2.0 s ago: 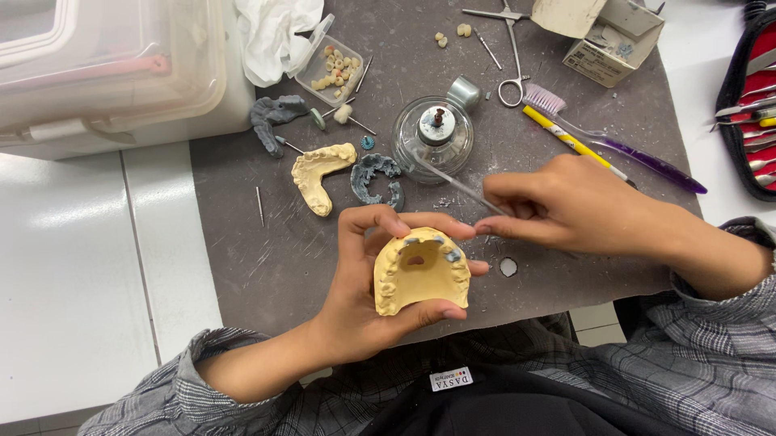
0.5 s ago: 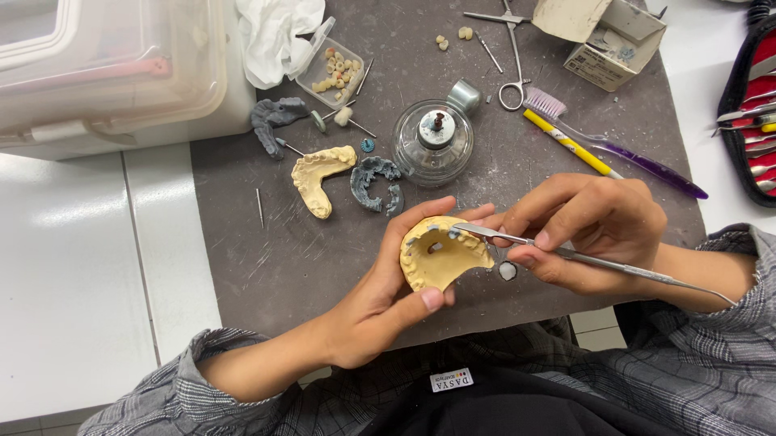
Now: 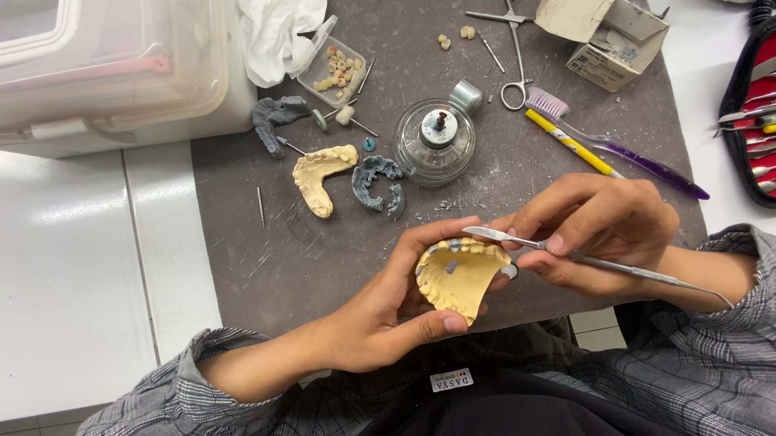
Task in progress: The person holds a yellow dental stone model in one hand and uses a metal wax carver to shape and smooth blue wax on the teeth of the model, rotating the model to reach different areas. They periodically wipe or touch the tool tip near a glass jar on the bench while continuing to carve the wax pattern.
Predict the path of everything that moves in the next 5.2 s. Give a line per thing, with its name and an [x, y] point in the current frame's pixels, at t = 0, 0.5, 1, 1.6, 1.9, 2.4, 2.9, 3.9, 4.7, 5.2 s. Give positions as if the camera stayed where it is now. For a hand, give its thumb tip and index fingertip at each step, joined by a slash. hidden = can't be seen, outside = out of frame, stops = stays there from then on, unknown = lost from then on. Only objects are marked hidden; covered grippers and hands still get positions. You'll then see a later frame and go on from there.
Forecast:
yellow full-arch dental model: [461, 276] [462, 281] [462, 281] [460, 278] [459, 274] [457, 272] [457, 270] [446, 252] [343, 158] [376, 170]
metal wax carver: [599, 263] [601, 261] [603, 260] [602, 262] [606, 201] [577, 171] [573, 168] [572, 160] [565, 160] [564, 165]
left hand: [463, 324]/[468, 222] [465, 326]/[471, 242] [465, 325]/[471, 241] [458, 314]/[474, 243] [458, 313]/[470, 242] [458, 310]/[470, 241] [457, 308]/[471, 230] [439, 267]/[458, 210] [391, 205]/[339, 130] [414, 216]/[383, 137]
right hand: [533, 263]/[559, 232] [537, 255]/[563, 233] [539, 261]/[564, 228] [538, 264]/[564, 233] [550, 180]/[579, 158] [542, 153]/[566, 137] [544, 153]/[568, 137] [540, 144]/[569, 127] [534, 147]/[561, 137] [531, 150]/[559, 137]

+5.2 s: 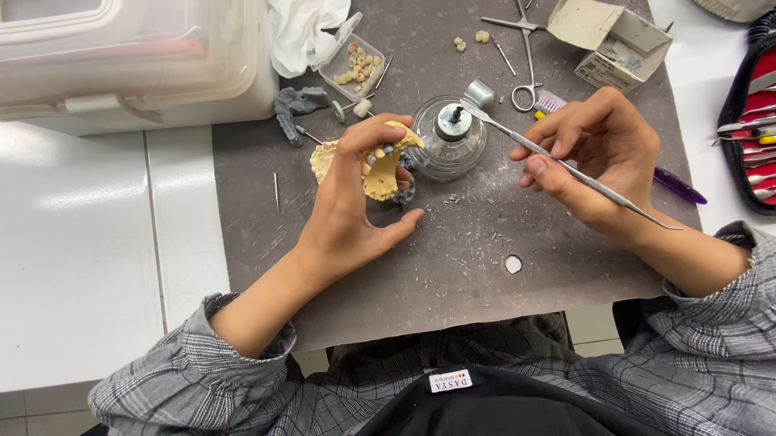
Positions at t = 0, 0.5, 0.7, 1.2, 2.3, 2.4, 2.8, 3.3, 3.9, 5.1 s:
yellow full-arch dental model: [387, 165] [389, 167] [384, 168] [380, 176] [392, 180] [390, 179] [390, 183] [409, 193] [449, 224] [457, 248]
metal wax carver: [569, 168] [573, 165] [572, 163] [574, 160] [548, 182] [548, 181] [548, 173] [586, 116] [612, 204] [622, 268]
small blue-gray wax piece: [406, 193] [411, 192] [419, 199] [444, 229] [452, 227] [452, 227] [443, 229] [450, 225] hidden hidden
left hand: [421, 212]/[397, 131] [417, 204]/[399, 134] [422, 214]/[392, 134] [421, 216]/[381, 135] [417, 223]/[390, 141] [415, 223]/[387, 141] [412, 228]/[389, 143] [435, 236]/[414, 153] [442, 249]/[467, 184] [449, 244]/[477, 201]
right hand: [537, 153]/[565, 141] [541, 152]/[564, 143] [541, 151]/[565, 144] [545, 153]/[567, 141] [525, 204]/[536, 193] [525, 205]/[534, 193] [524, 195]/[537, 180] [570, 121]/[594, 106] [577, 230]/[569, 213] [558, 258]/[593, 249]

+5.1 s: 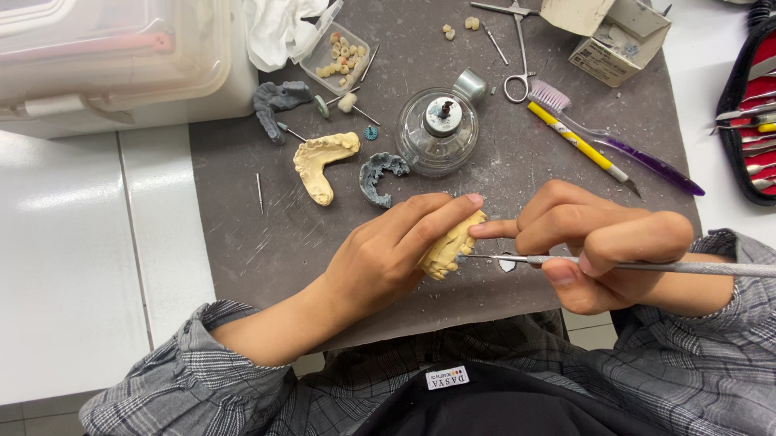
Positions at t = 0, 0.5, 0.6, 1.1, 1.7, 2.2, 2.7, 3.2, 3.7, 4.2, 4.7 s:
yellow full-arch dental model: [450, 245] [450, 245] [450, 245] [450, 245] [450, 245] [442, 242] [439, 250] [442, 255] [440, 252] [437, 242] [406, 207]
metal wax carver: [618, 264] [619, 269] [619, 269] [620, 268] [622, 268] [636, 230] [642, 146] [642, 142] [636, 157] [630, 134] [602, 119]
left hand: [443, 241]/[470, 197] [448, 242]/[471, 198] [449, 243]/[471, 198] [448, 244]/[471, 197] [448, 245]/[470, 198] [442, 241]/[463, 195] [472, 291]/[465, 208] [472, 316]/[473, 213] [470, 309]/[471, 208] [460, 276]/[470, 194] [443, 240]/[407, 154]
right hand: [554, 254]/[589, 245] [551, 256]/[602, 259] [549, 257]/[602, 259] [549, 257]/[603, 258] [550, 255]/[601, 259] [597, 227]/[630, 209] [631, 146]/[665, 124] [629, 140]/[661, 118] [620, 159]/[654, 141] [582, 128]/[616, 110] [548, 116]/[573, 99]

